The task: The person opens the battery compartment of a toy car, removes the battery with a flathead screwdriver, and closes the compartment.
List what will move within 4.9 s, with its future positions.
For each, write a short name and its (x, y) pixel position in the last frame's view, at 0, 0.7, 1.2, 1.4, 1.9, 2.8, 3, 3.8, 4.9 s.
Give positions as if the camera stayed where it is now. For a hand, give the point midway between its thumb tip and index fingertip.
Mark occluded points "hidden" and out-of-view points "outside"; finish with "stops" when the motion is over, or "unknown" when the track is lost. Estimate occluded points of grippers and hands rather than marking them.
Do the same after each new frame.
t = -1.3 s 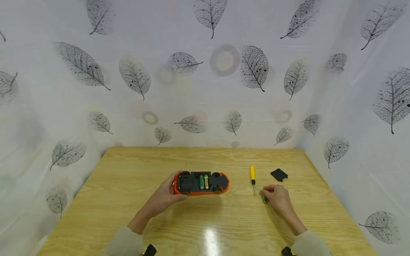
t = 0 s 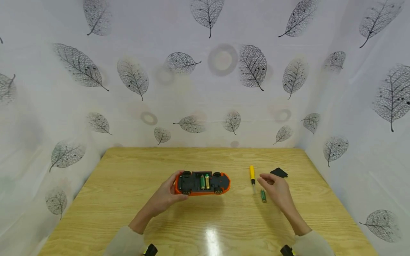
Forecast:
gold and green AA battery: (208, 182) (210, 183) (210, 183) (210, 183) (211, 185) hidden hidden hidden (213, 191)
right hand: (259, 178) (229, 176) (214, 181) (211, 183) (206, 187) (206, 188) (206, 186) (205, 190) (208, 180)

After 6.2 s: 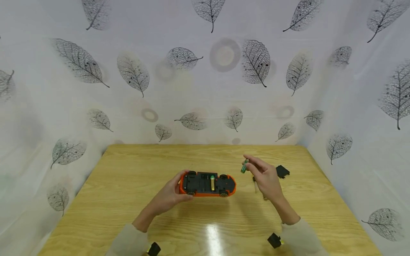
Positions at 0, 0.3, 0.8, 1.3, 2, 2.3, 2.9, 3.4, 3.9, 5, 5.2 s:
green AA battery: (245, 166) (257, 166) (270, 171) (283, 178) (284, 188) (281, 191) (278, 194) stops
right hand: (246, 161) (258, 161) (271, 166) (283, 172) (284, 182) (280, 186) (277, 188) (276, 190) (276, 190) (282, 182) (281, 178)

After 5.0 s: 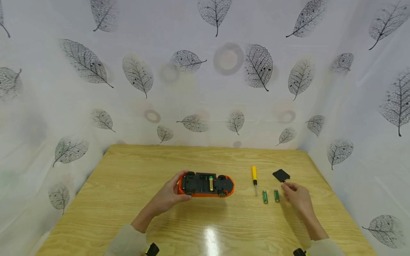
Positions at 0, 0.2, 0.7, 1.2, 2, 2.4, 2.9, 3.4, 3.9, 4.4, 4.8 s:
right hand: (283, 185) (281, 181) (269, 174) (251, 171) (226, 171) (218, 174) (213, 179) (213, 180) (215, 179) stops

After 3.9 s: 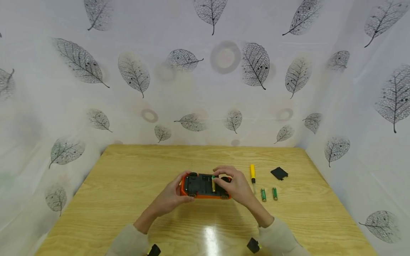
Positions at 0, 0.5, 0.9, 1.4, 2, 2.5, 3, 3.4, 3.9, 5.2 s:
orange toy car: (208, 186) (207, 184) (206, 183) (204, 182) stops
gold and green AA battery: (213, 184) (213, 183) (214, 181) (231, 172) (258, 171) (273, 174) (281, 180) (283, 185) (286, 194) (283, 207)
left hand: (193, 185) (192, 184) (191, 183) (189, 183) (187, 182) stops
right hand: (213, 179) (213, 180) (214, 181) (233, 170) (258, 167) (274, 170) (282, 176) (284, 180) (287, 189) (284, 203)

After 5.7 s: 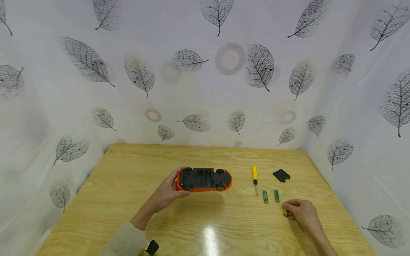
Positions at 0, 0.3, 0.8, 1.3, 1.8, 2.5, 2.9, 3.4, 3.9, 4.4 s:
right hand: (284, 206) (284, 205) (289, 199) (292, 184) (289, 175) (286, 175) stops

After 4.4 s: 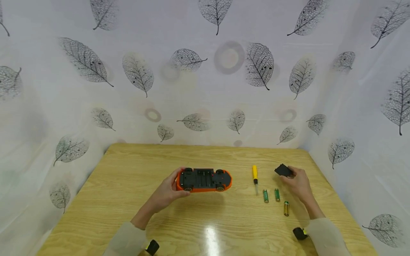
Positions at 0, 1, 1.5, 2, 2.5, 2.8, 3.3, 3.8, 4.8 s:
black battery compartment cover: (284, 171) (265, 168) (250, 168) (235, 171) (227, 175) (224, 177) (219, 180) (214, 180) (212, 181)
right hand: (284, 172) (266, 169) (251, 170) (236, 172) (227, 177) (223, 178) (218, 180) (214, 181) (212, 182)

